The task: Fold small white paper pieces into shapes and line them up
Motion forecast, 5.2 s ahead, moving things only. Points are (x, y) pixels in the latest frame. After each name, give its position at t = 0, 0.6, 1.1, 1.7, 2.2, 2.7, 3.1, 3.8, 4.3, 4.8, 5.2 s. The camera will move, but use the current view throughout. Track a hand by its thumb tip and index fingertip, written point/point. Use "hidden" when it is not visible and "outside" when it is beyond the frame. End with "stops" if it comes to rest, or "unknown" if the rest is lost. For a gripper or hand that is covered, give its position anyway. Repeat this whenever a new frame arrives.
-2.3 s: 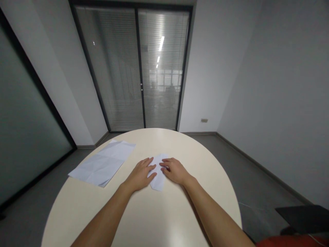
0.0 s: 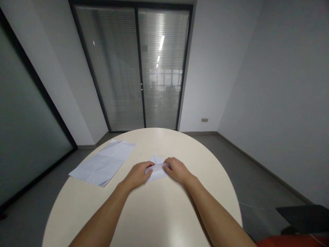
left hand: (151, 170)/(156, 166) (148, 168)/(153, 164) (149, 169)/(155, 170) (152, 172)/(156, 170) (152, 168)/(158, 165) (145, 165)/(148, 161) (140, 162)/(144, 159) (156, 168)/(157, 165) (155, 170)/(157, 165) (155, 170)/(157, 169) (155, 172)/(156, 170)
right hand: (165, 166)/(164, 166) (169, 165)/(163, 161) (173, 164)/(166, 159) (177, 161)/(172, 156) (158, 173)/(158, 161) unknown

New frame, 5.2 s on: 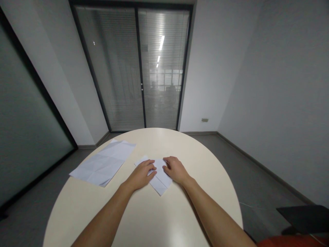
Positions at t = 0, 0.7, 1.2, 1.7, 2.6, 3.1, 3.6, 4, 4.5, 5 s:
small folded white paper: (156, 174) (153, 168) (156, 163) (158, 162) (158, 158) (158, 160) (158, 163) (158, 165) stops
left hand: (155, 172)/(156, 170) (158, 176)/(157, 170) (154, 173)/(157, 169) (154, 169)/(157, 170) (147, 162)/(148, 158) (147, 160)/(146, 155) (148, 161)/(146, 157) (146, 166)/(146, 162) (149, 170)/(157, 166) (153, 169)/(159, 166)
right hand: (165, 167)/(163, 159) (167, 165)/(164, 164) (165, 168)/(163, 165) (165, 167)/(162, 166) (171, 159)/(171, 151) (171, 155)/(179, 144) (173, 156)/(178, 146) (173, 159)/(173, 152) (175, 159)/(172, 154) (159, 171)/(158, 161)

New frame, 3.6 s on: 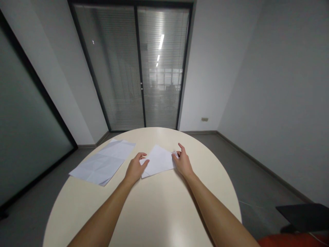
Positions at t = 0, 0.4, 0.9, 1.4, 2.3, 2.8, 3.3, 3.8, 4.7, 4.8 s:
small folded white paper: (158, 161) (158, 163) (158, 165) (158, 164) (160, 169) (156, 167) (157, 167) (157, 167) (156, 160) (157, 160)
left hand: (148, 160)/(146, 156) (146, 164)/(146, 160) (149, 169)/(157, 165) (153, 168)/(159, 164) (158, 174)/(162, 168) (153, 170)/(157, 165) (155, 175)/(158, 167) (154, 177)/(157, 167) (153, 169)/(156, 165) (153, 169)/(156, 165)
right hand: (174, 154)/(178, 144) (174, 157)/(173, 150) (175, 157)/(172, 152) (159, 169)/(158, 159) (161, 171)/(158, 160) (159, 178)/(156, 160) (160, 178)/(156, 161) (160, 177)/(158, 165) (161, 170)/(159, 163) (162, 169)/(160, 163)

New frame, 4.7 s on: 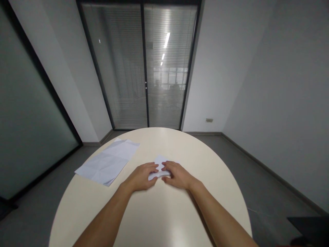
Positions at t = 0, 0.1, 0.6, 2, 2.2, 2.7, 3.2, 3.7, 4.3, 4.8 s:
left hand: (156, 178)/(159, 173) (156, 178)/(159, 174) (156, 177)/(159, 177) (150, 175)/(154, 169) (150, 175)/(153, 169) (147, 172)/(153, 167) (153, 171)/(156, 164) (160, 180)/(158, 168) (161, 180)/(161, 168) (161, 177)/(160, 168)
right hand: (165, 179)/(162, 171) (166, 179)/(163, 171) (168, 180)/(166, 177) (176, 167)/(170, 162) (178, 168)/(171, 161) (163, 180)/(163, 166) (164, 177)/(166, 165) (167, 174)/(171, 162) (165, 176)/(167, 164) (167, 173)/(166, 168)

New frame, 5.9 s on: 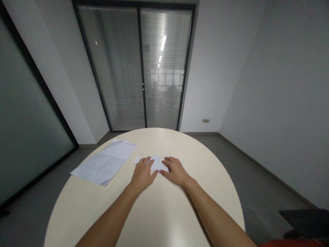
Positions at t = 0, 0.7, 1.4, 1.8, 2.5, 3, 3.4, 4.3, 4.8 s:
left hand: (157, 170)/(155, 161) (152, 167)/(148, 157) (154, 170)/(154, 161) (155, 170)/(156, 167) (162, 179)/(164, 173) (143, 165)/(144, 160) (143, 168)/(143, 163) (142, 169)/(143, 170) (144, 169)/(145, 170)
right hand: (160, 171)/(162, 163) (164, 172)/(162, 163) (163, 173)/(161, 164) (163, 169)/(163, 164) (170, 167)/(171, 161) (172, 168)/(173, 165) (172, 167)/(171, 166) (172, 168)/(169, 169) (172, 167)/(168, 168)

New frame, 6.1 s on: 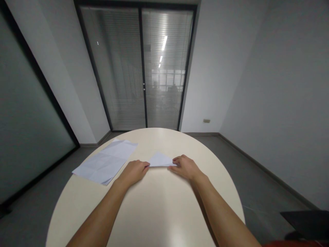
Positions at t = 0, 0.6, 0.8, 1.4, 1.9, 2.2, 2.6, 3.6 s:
small folded white paper: (160, 161) (160, 161) (159, 161) (160, 160) (160, 160) (160, 161) (158, 167) (157, 168)
left hand: (148, 168)/(150, 167) (145, 164)/(147, 158) (145, 164)/(148, 158) (147, 165)/(154, 163) (153, 167)/(156, 165) (155, 167)/(156, 164) (156, 170)/(156, 163) (159, 176)/(159, 170)
right hand: (170, 167)/(172, 165) (175, 159)/(173, 159) (176, 160)/(173, 157) (172, 161)/(167, 156) (164, 168)/(166, 158) (167, 166)/(168, 168) (165, 173)/(163, 174) (166, 170)/(162, 168)

